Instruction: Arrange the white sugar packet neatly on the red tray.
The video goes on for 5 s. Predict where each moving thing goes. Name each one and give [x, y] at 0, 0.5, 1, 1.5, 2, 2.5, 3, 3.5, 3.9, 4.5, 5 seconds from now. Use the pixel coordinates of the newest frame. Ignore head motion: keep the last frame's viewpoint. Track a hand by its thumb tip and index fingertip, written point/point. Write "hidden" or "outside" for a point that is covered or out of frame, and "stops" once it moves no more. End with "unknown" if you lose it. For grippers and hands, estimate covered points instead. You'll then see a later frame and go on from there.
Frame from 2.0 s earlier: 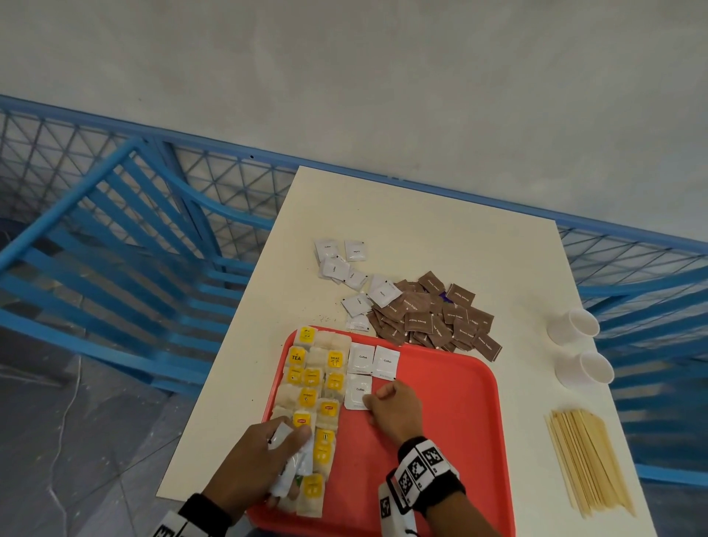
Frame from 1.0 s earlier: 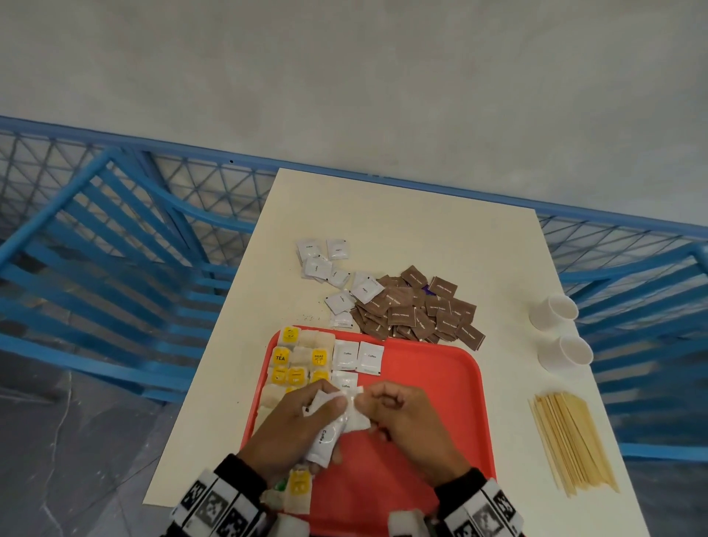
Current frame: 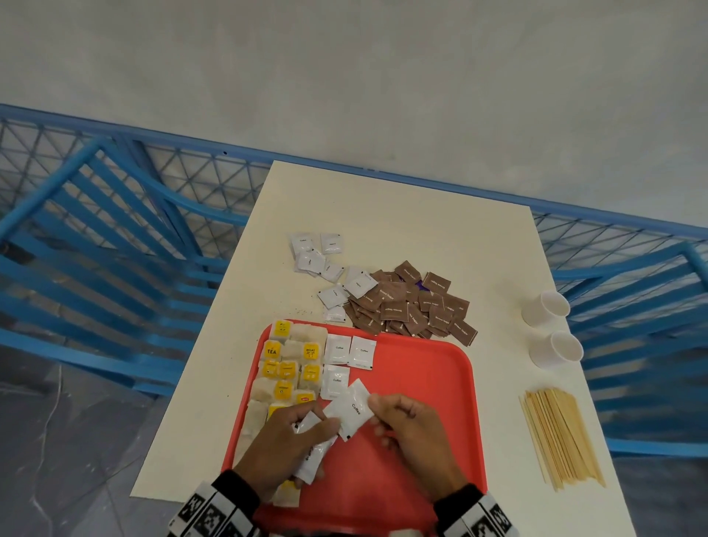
small stack of white sugar packets: [313, 445] hidden hidden hidden hidden [327, 397] [330, 412] [325, 422] [306, 427] [292, 461] [243, 462]
white sugar packet: [351, 409] [367, 384] [360, 384] [358, 382] [359, 381] hidden hidden hidden [356, 378] stops
white sugar packet: hidden hidden hidden hidden hidden hidden hidden [350, 410] [350, 419] [342, 432] [328, 420]
left hand: [341, 423]/[325, 439] [330, 401]/[341, 392] [321, 395]/[329, 396] [322, 397]/[332, 394] [324, 389]/[340, 378] [315, 343]/[347, 359] [330, 354]/[350, 384] [355, 387]/[347, 401] [344, 409]/[333, 417] [325, 451]/[315, 460] [270, 447]/[262, 458]
right hand: [368, 403]/[367, 414] [370, 387]/[375, 394] [360, 389]/[372, 385] [356, 384]/[371, 379] [368, 389]/[375, 385] [330, 393]/[342, 383] [335, 418]/[345, 393] [341, 419]/[357, 414] [344, 392]/[345, 396] [344, 428]/[349, 436] [335, 417]/[348, 429]

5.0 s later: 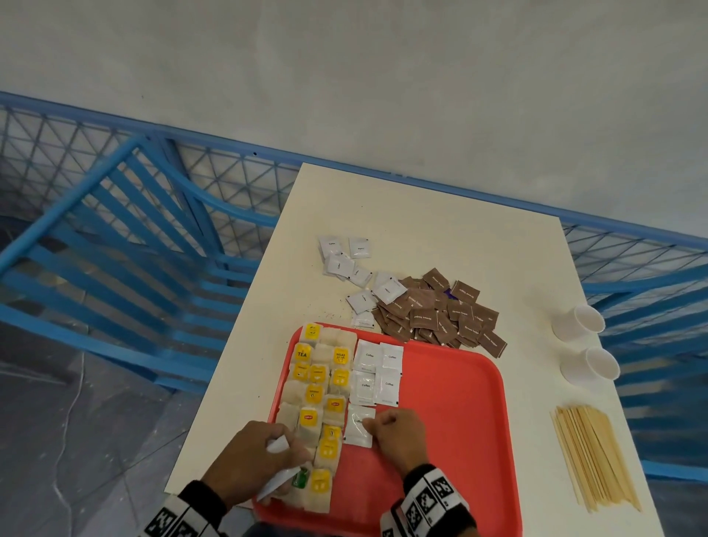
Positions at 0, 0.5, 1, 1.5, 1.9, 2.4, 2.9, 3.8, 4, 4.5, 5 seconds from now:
small stack of white sugar packets: [280, 465] [295, 451] [352, 430] [358, 481] [345, 476] hidden hidden hidden hidden hidden hidden
white sugar packet: hidden hidden hidden [399, 460] [391, 436] [387, 425] stops
white sugar packet: hidden hidden hidden hidden hidden hidden hidden hidden hidden [366, 441] [385, 437]
left hand: [306, 452]/[298, 462] [319, 429]/[310, 449] [362, 420]/[369, 391] [393, 455]/[378, 462] [368, 455]/[360, 455] [349, 456]/[361, 419] [344, 453]/[361, 418] [341, 448]/[353, 421] [343, 441]/[353, 424] [367, 396]/[382, 392] [369, 435]/[362, 430]
right hand: [364, 424]/[380, 436] [369, 416]/[379, 430] [376, 410]/[378, 413] [400, 423]/[398, 433] [399, 434]/[408, 448] [394, 422]/[408, 433] [381, 427]/[401, 424] [368, 399]/[362, 378] [392, 400]/[385, 385] [366, 432]/[373, 423] [378, 406]/[377, 409]

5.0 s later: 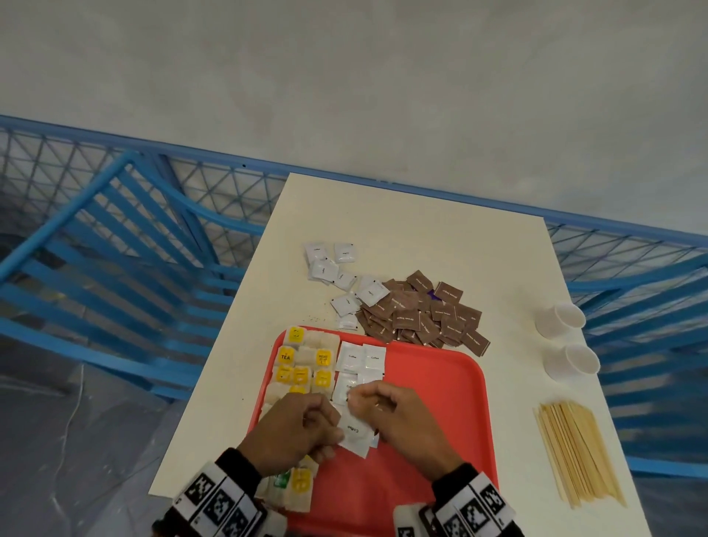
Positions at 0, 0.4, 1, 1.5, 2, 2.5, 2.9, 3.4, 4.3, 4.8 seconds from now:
white sugar packet: [354, 432] [342, 420] [342, 461] [335, 461] stops
bunch of white sugar packets: [322, 265] [322, 265] [322, 265] [322, 265] [322, 265] [322, 265] [322, 265] [322, 265] [332, 289] [285, 311]
left hand: [342, 432]/[336, 427] [350, 392]/[358, 373] [312, 470]/[315, 471] [318, 490]/[333, 463] [330, 467]/[334, 447] [327, 454]/[332, 441] [294, 375]/[267, 401] [313, 291]/[303, 302] [328, 292]/[318, 281] [293, 303]/[288, 305]
right hand: [349, 402]/[349, 406] [352, 410]/[357, 408] [354, 459]/[363, 483] [335, 467]/[355, 484] [361, 421]/[379, 408] [364, 415]/[377, 406] [385, 294]/[387, 304] [366, 295]/[369, 287] [358, 289]/[365, 289] [308, 262]/[319, 265]

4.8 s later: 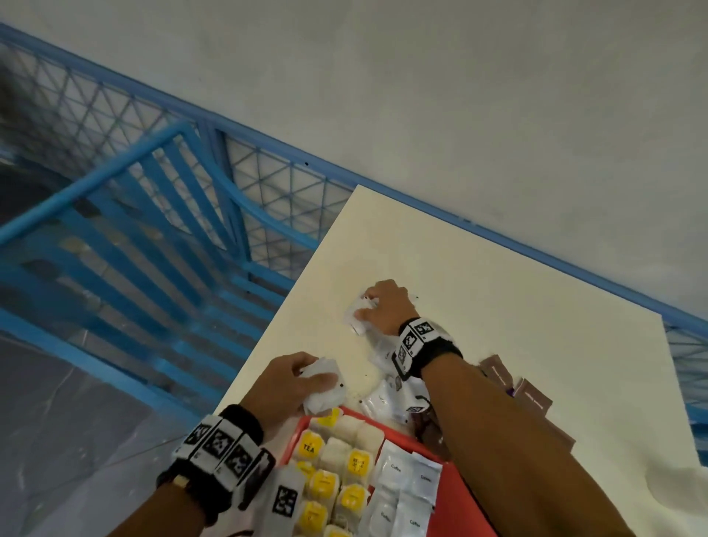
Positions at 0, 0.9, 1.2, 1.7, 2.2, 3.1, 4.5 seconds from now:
bunch of white sugar packets: [322, 385] [351, 493] outside outside outside outside outside
left hand: [335, 380]/[328, 380] [376, 447]/[383, 462] outside outside outside outside outside
right hand: [358, 309]/[369, 313] [464, 471]/[472, 461] outside outside [409, 536]/[404, 509] outside outside

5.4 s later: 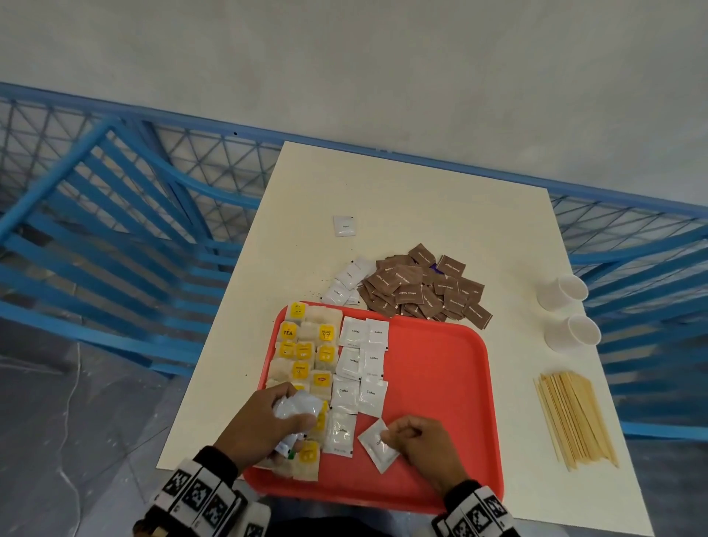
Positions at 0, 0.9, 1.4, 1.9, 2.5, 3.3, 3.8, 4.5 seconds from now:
bunch of white sugar packets: [297, 413] [305, 434] [309, 436] [310, 434] [319, 437] [303, 444] [267, 449] [307, 427]
white sugar packet: hidden hidden hidden hidden [356, 413] [346, 420] [334, 468] [335, 470]
left hand: [317, 418]/[302, 409] [325, 446]/[311, 431] [333, 447]/[314, 436] [335, 445]/[316, 432] [350, 442]/[343, 413] [332, 427]/[323, 437] [291, 432]/[289, 442] [325, 417]/[330, 399]
right hand: [381, 439]/[389, 441] [376, 441]/[385, 450] [376, 443]/[389, 441] [371, 457]/[390, 444] [368, 395]/[370, 402] [358, 403]/[356, 405] [344, 451]/[341, 453] [322, 420]/[328, 396]

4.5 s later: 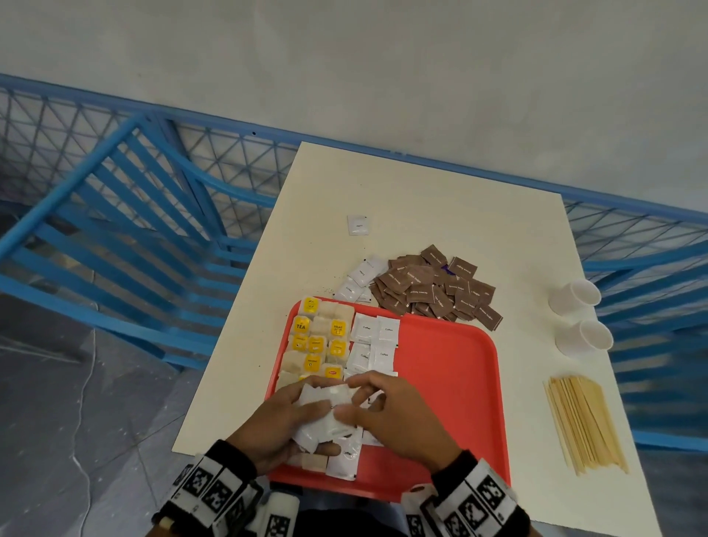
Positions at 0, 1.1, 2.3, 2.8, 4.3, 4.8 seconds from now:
bunch of white sugar packets: [321, 415] [323, 435] [339, 407] [329, 390] [302, 399] [324, 373]
white sugar packet: [342, 407] [383, 455] [376, 461] stops
white sugar packet: hidden hidden [360, 399] [378, 386] hidden hidden
left hand: [339, 406]/[343, 390] [339, 445]/[343, 431] [356, 375]/[368, 370] [361, 378]/[350, 386] [317, 358]/[328, 372] [338, 371]/[343, 346]
right hand: [336, 408]/[342, 387] [391, 440]/[392, 449] [362, 386]/[368, 391] [386, 374]/[386, 386] [382, 327]/[378, 338] [344, 354]/[349, 353]

